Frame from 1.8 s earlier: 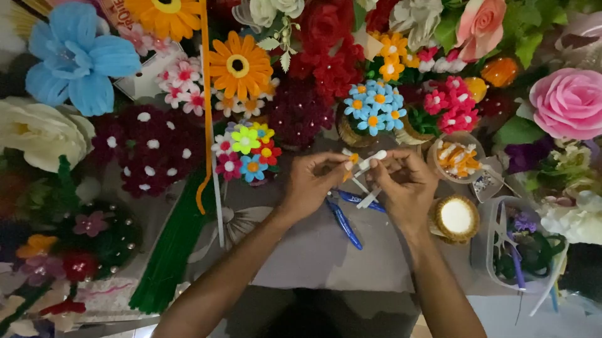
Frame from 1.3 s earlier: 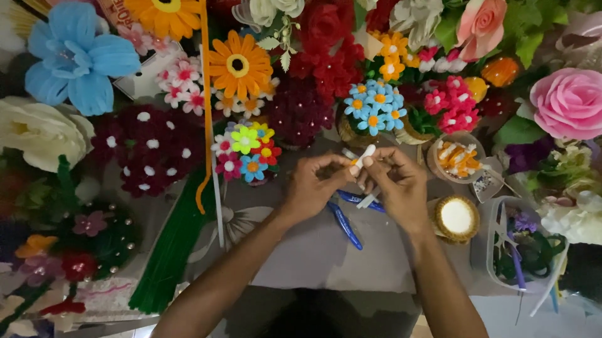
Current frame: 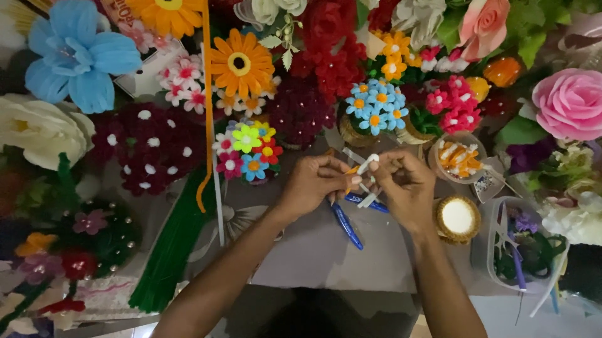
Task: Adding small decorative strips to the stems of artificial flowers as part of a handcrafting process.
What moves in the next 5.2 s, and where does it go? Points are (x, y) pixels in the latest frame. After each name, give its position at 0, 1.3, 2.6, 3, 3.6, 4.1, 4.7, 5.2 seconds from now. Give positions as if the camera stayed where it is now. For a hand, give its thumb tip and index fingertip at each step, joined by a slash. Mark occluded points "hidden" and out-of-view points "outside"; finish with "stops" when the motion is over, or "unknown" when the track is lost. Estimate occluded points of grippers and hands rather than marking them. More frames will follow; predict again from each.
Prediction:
orange and white pipe cleaner strips: (360, 169) (355, 167) (354, 168) (355, 157) (356, 152) (358, 160) (357, 159) (344, 157)
left hand: (356, 182)/(350, 171) (352, 169)/(356, 161) (351, 168)/(349, 174) (350, 161)/(349, 164) (347, 156)/(350, 155) (361, 163)/(361, 162) (356, 163)/(354, 157) (348, 150)/(346, 142)
right hand: (370, 165)/(371, 162) (367, 167)/(365, 156) (358, 169)/(354, 160) (357, 164)/(362, 161) (372, 172)/(376, 173) (361, 175)/(359, 173) (361, 175)/(366, 175) (351, 186)/(355, 184)

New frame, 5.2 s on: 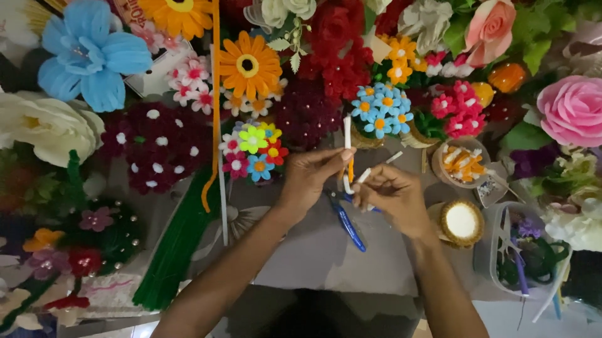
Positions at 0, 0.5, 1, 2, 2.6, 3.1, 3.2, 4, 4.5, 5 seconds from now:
orange and white pipe cleaner strips: (349, 160) (362, 168) (367, 172) (364, 175) (361, 176) (358, 172) (358, 177) (361, 167) (354, 162) (357, 163)
left hand: (353, 152)/(351, 145) (365, 168)/(363, 158) (372, 177)/(376, 167) (369, 182)/(367, 175) (364, 185)/(364, 182) (350, 186)/(353, 182) (353, 189)/(355, 183) (367, 179)/(363, 158) (367, 171)/(362, 162) (361, 170)/(362, 165)
right hand: (355, 188)/(359, 186) (371, 169)/(371, 169) (374, 167)/(374, 166) (368, 171)/(370, 176) (363, 170)/(366, 175) (367, 176)/(385, 141) (360, 181)/(359, 162) (368, 178)/(370, 169) (358, 176)/(361, 171) (352, 180)/(358, 173)

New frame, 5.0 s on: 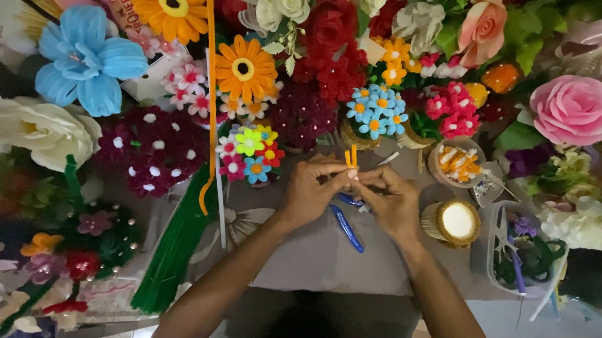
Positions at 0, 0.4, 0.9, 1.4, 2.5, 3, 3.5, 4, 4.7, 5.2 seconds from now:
orange and white pipe cleaner strips: (353, 164) (366, 172) (368, 171) (368, 171) (350, 176) (358, 170) (361, 172) (371, 175) (355, 185) (359, 182)
left hand: (357, 172)/(358, 167) (362, 188)/(362, 184) (365, 186)/(365, 177) (363, 181)/(364, 171) (350, 181)/(354, 178) (352, 169)/(355, 171) (356, 172)/(359, 170) (353, 178)/(355, 179) (356, 182)/(361, 189) (359, 183)/(358, 185)
right hand: (348, 181)/(354, 174) (354, 176)/(361, 184) (367, 163)/(371, 180) (371, 164)/(371, 174) (358, 179)/(355, 179) (368, 172)/(361, 167) (371, 175)/(369, 170) (367, 177)/(365, 175) (363, 186)/(358, 181) (364, 184)/(368, 185)

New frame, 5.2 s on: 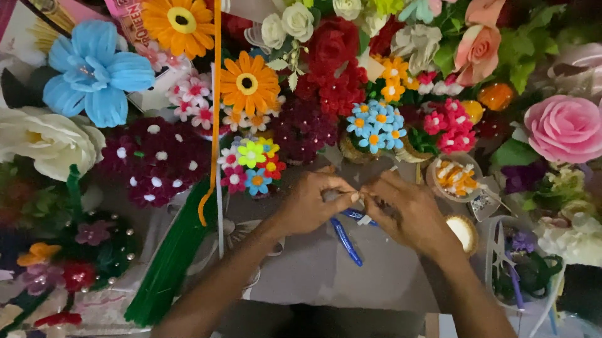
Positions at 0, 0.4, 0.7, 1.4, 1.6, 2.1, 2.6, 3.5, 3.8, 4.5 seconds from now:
orange and white pipe cleaner strips: (358, 195) (367, 192) (367, 186) (363, 179) (363, 179) (363, 179) (362, 184) (358, 176) (357, 176) (352, 178)
left hand: (359, 196)/(358, 198) (358, 199)/(354, 201) (357, 194)/(357, 194) (356, 184)/(356, 188) (358, 183)/(358, 187) (357, 183)/(357, 188) (364, 187)/(362, 184) (359, 185)/(357, 172) (360, 184)/(357, 174) (357, 183)/(353, 173)
right hand: (363, 198)/(367, 199) (373, 201)/(366, 190) (374, 189)/(368, 187) (368, 178)/(366, 182) (375, 173)/(367, 179) (374, 174)/(370, 172) (379, 174)/(378, 174) (356, 195)/(355, 191) (354, 197)/(356, 193) (358, 192)/(359, 191)

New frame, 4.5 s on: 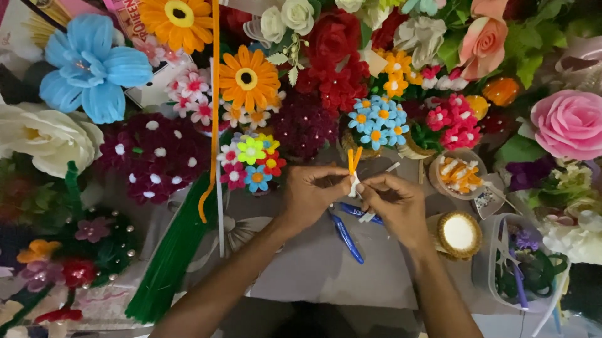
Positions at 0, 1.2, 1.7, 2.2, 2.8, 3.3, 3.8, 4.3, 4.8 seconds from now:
left hand: (359, 180)/(354, 169) (358, 186)/(358, 176) (358, 178)/(356, 174) (360, 177)/(355, 175) (360, 176)/(354, 173) (361, 176)/(357, 173) (349, 167)/(357, 171) (357, 173)/(354, 169) (360, 176)/(354, 173)
right hand: (359, 188)/(360, 188) (357, 197)/(358, 193) (359, 192)/(359, 188) (355, 191)/(359, 188) (355, 191)/(361, 190) (360, 189)/(360, 189) (355, 190)/(357, 192) (352, 192)/(351, 195) (349, 194)/(348, 200)

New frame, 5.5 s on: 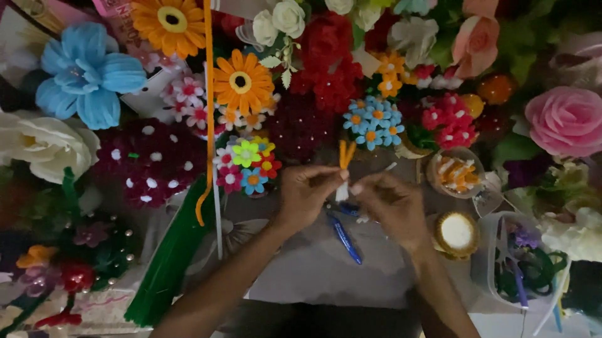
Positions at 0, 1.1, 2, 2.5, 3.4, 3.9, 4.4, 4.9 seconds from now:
orange and white pipe cleaner strips: (344, 172) (347, 173) (345, 171) (360, 185) (356, 179) (347, 181) (357, 174) (358, 172)
left hand: (348, 174)/(346, 169) (353, 172)/(348, 169) (346, 171)/(345, 168) (360, 191)/(361, 186) (351, 190)/(355, 188) (352, 185)/(350, 192) (355, 183)/(350, 177) (357, 179)/(353, 169)
right hand: (356, 188)/(357, 186) (351, 184)/(351, 187) (343, 188)/(344, 195) (364, 177)/(359, 183) (358, 182)/(358, 174) (358, 191)/(349, 178) (360, 183)/(359, 177) (355, 187)/(352, 187)

